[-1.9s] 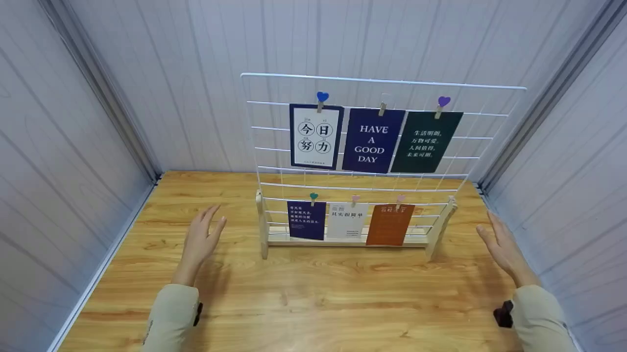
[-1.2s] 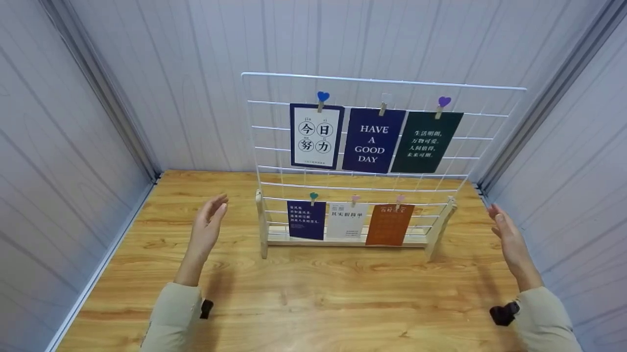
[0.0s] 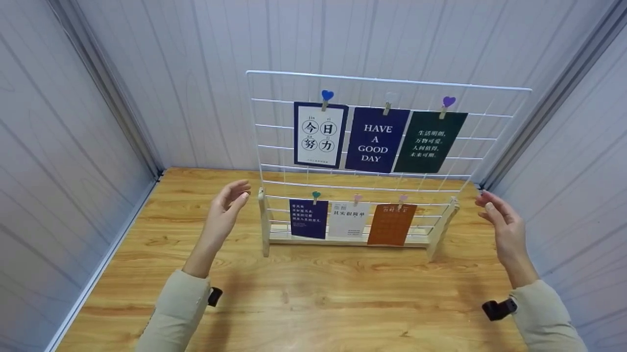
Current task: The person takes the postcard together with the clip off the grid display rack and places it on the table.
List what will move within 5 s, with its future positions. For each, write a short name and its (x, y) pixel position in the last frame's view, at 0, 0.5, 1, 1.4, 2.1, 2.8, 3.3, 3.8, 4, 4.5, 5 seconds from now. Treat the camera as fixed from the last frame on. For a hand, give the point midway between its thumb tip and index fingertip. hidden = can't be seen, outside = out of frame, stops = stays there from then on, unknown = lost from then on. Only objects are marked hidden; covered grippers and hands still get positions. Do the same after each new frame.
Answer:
left hand: (244, 186) (255, 183) (266, 179) (274, 178) (282, 170) (281, 158) (283, 151) (288, 153) (287, 152) (286, 146) (288, 141)
right hand: (481, 197) (462, 191) (443, 183) (428, 179) (400, 171) (379, 149) (367, 130) (356, 119) (350, 113) (339, 104) (331, 99)

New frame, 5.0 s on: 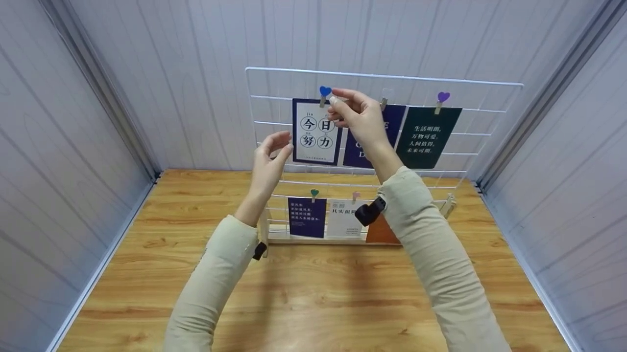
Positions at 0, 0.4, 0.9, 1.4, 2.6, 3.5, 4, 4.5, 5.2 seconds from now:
white postcard with blue border: (317, 132) (317, 132) (317, 132) (317, 132) (317, 133) (318, 135) (320, 134) (321, 138) (326, 155)
wooden clip with blue heart: (324, 96) (324, 96) (324, 96) (324, 95) (323, 95) (320, 93) (324, 92) (328, 96) (347, 113)
left hand: (287, 138) (286, 136) (289, 135) (290, 134) (294, 136) (293, 137) (295, 138) (296, 141) (301, 157)
right hand: (329, 95) (324, 92) (322, 87) (322, 87) (321, 87) (317, 83) (322, 83) (327, 87) (346, 105)

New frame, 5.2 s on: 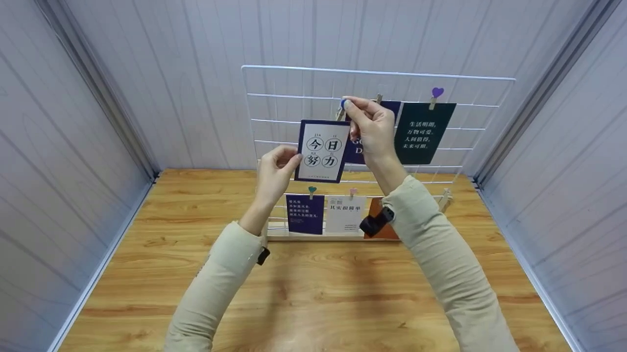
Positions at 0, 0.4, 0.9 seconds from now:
white postcard with blue border: (322, 152) (316, 159) (306, 169)
wooden clip with blue heart: (342, 110) (348, 123) (367, 141)
left hand: (298, 153) (291, 162) (281, 171)
right hand: (341, 101) (348, 114) (366, 133)

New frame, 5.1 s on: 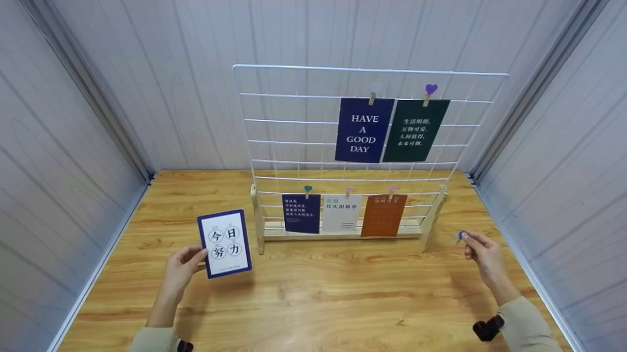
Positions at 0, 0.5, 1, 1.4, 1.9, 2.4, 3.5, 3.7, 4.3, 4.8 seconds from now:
white postcard with blue border: (224, 243) (211, 254) (201, 263) (194, 269) (187, 275) (184, 281) (186, 288) stops
wooden clip with blue heart: (459, 238) (473, 249) (488, 260) (497, 267) (500, 277) (503, 282) (503, 287) stops
left hand: (202, 248) (190, 256) (180, 265) (173, 270) (165, 278) (162, 283) (157, 278) (158, 265) (184, 234) (209, 222)
right hand: (460, 233) (472, 245) (487, 255) (494, 263) (497, 272) (503, 279) (505, 280) (508, 273) (499, 238) (490, 224)

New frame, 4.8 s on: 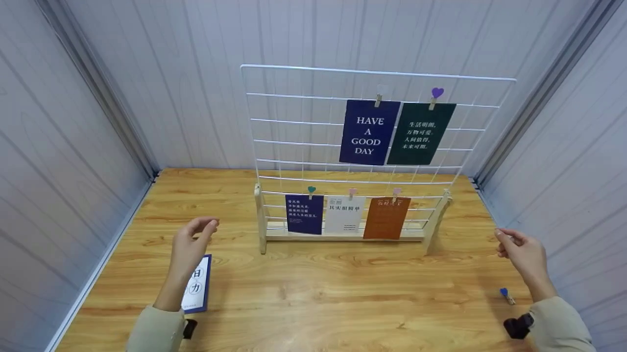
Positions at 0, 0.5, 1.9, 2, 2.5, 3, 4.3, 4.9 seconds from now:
left hand: (213, 220) (240, 212) (300, 203) (303, 202) (314, 193) (320, 181) (331, 154) (335, 144)
right hand: (494, 230) (478, 217) (428, 200) (426, 198) (416, 187) (413, 174) (406, 145) (406, 125)

